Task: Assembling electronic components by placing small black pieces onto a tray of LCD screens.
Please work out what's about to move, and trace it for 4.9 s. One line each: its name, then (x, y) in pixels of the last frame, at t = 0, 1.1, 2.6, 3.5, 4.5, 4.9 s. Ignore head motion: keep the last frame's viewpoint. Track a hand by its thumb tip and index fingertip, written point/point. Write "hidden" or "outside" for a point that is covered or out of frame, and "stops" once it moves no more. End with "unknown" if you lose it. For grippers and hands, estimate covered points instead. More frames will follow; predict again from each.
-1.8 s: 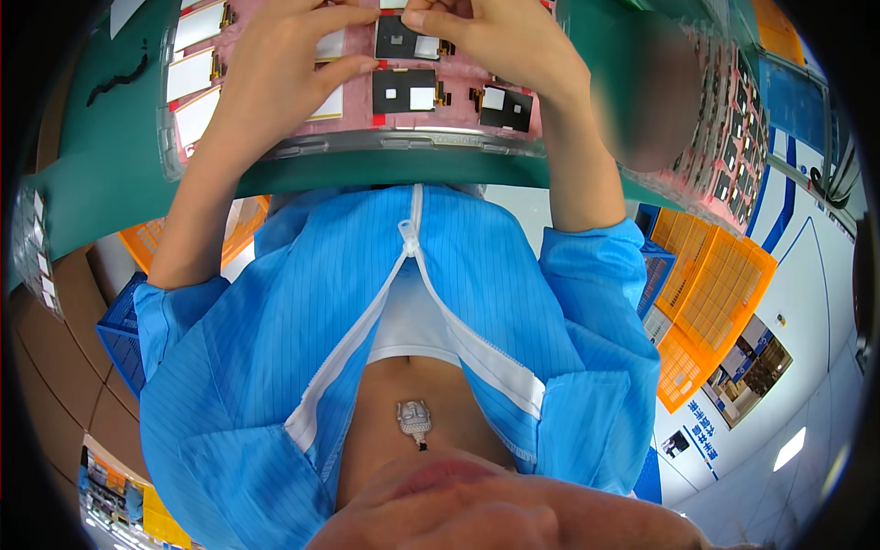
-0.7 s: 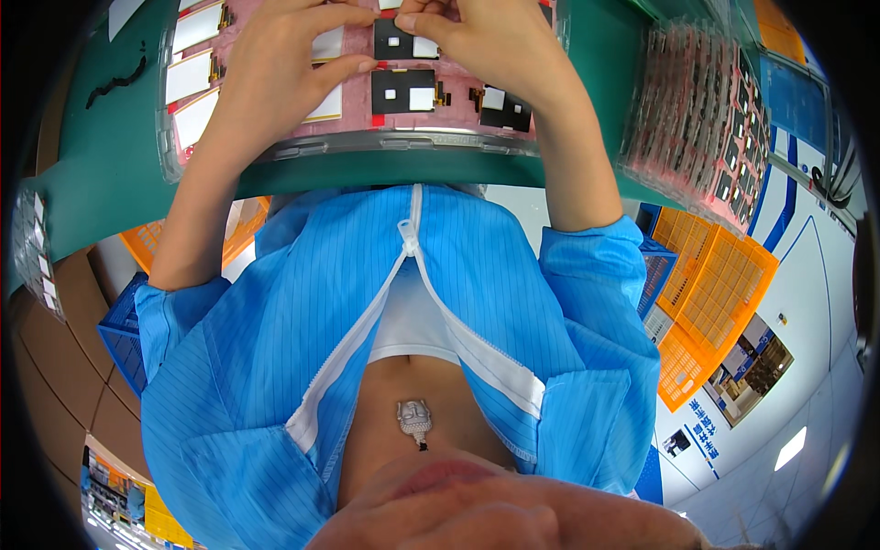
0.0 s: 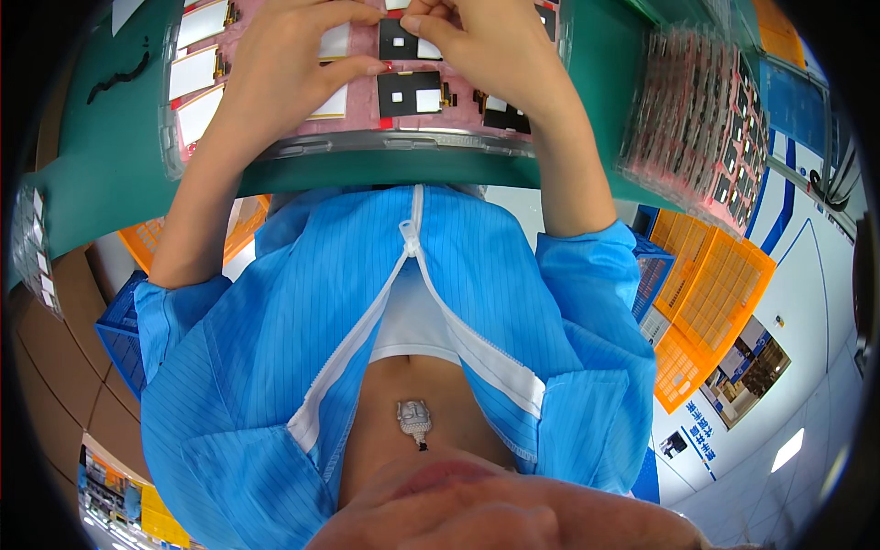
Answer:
left hand: (368, 70)/(369, 23) (380, 75)/(379, 18) (374, 70)/(377, 23) outside outside outside
right hand: (409, 24)/(422, 23) (414, 20)/(427, 20) (413, 24)/(432, 21) outside outside outside

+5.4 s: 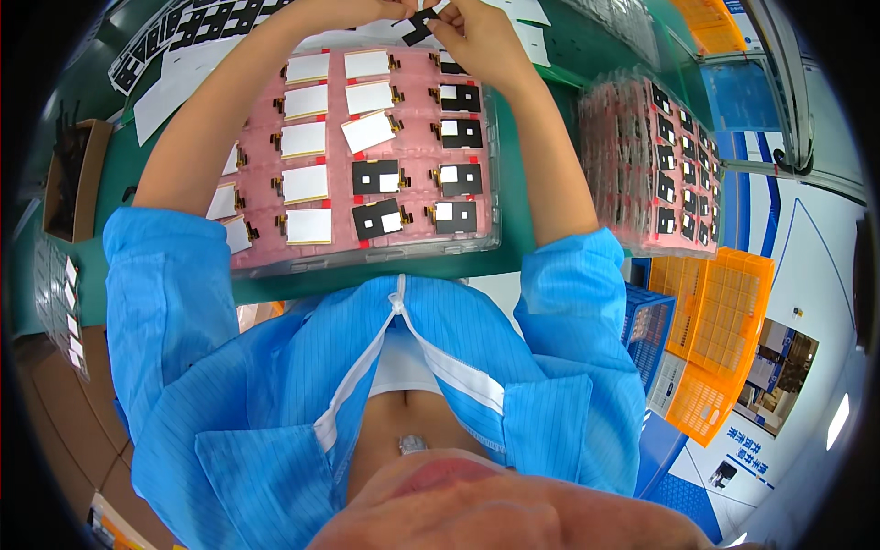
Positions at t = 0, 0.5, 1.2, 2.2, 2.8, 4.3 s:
black film piece with square hole: (418, 26) (467, 25) (497, 54) (417, 95) (378, 114) (366, 134)
left hand: (398, 16)/(402, 14) (385, 18)/(381, 19) (386, 21)/(381, 14) (337, 135)/(335, 112) (344, 166)/(342, 129) (337, 154)/(336, 126)
right hand: (433, 21)/(433, 7) (483, 30)/(484, 13) (506, 60)/(496, 32) (432, 98)/(436, 91) (388, 100)/(390, 101) (372, 117)/(376, 120)

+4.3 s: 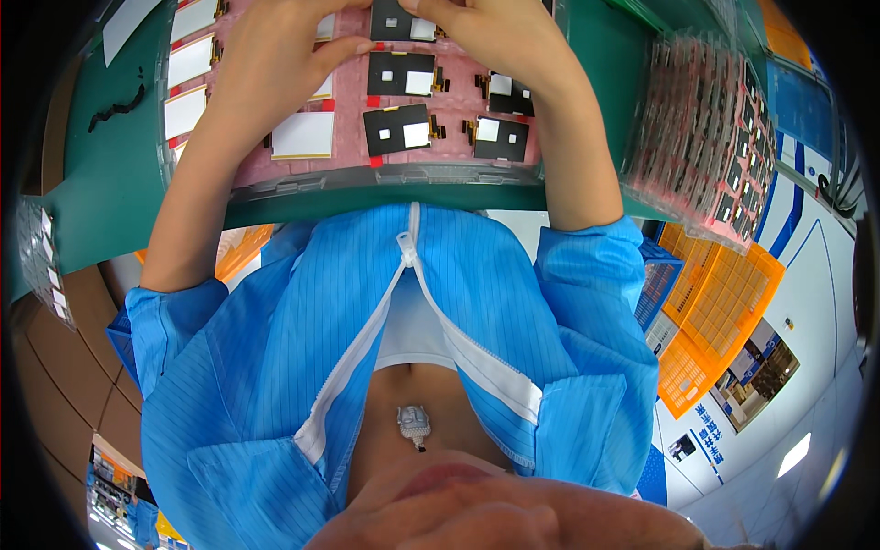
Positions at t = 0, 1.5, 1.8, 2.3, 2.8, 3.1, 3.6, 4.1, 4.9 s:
left hand: (355, 43)/(358, 8) (371, 50)/(373, 3) (375, 47)/(379, 5) (383, 59)/(384, 4) (379, 63)/(379, 1) (375, 53)/(380, 4) (381, 59)/(377, 2) (373, 45)/(373, 8) (386, 58)/(379, 3)
right hand: (408, 1)/(413, 6) (411, 11)/(421, 6) (419, 16)/(430, 13) (419, 2)/(428, 7) stops

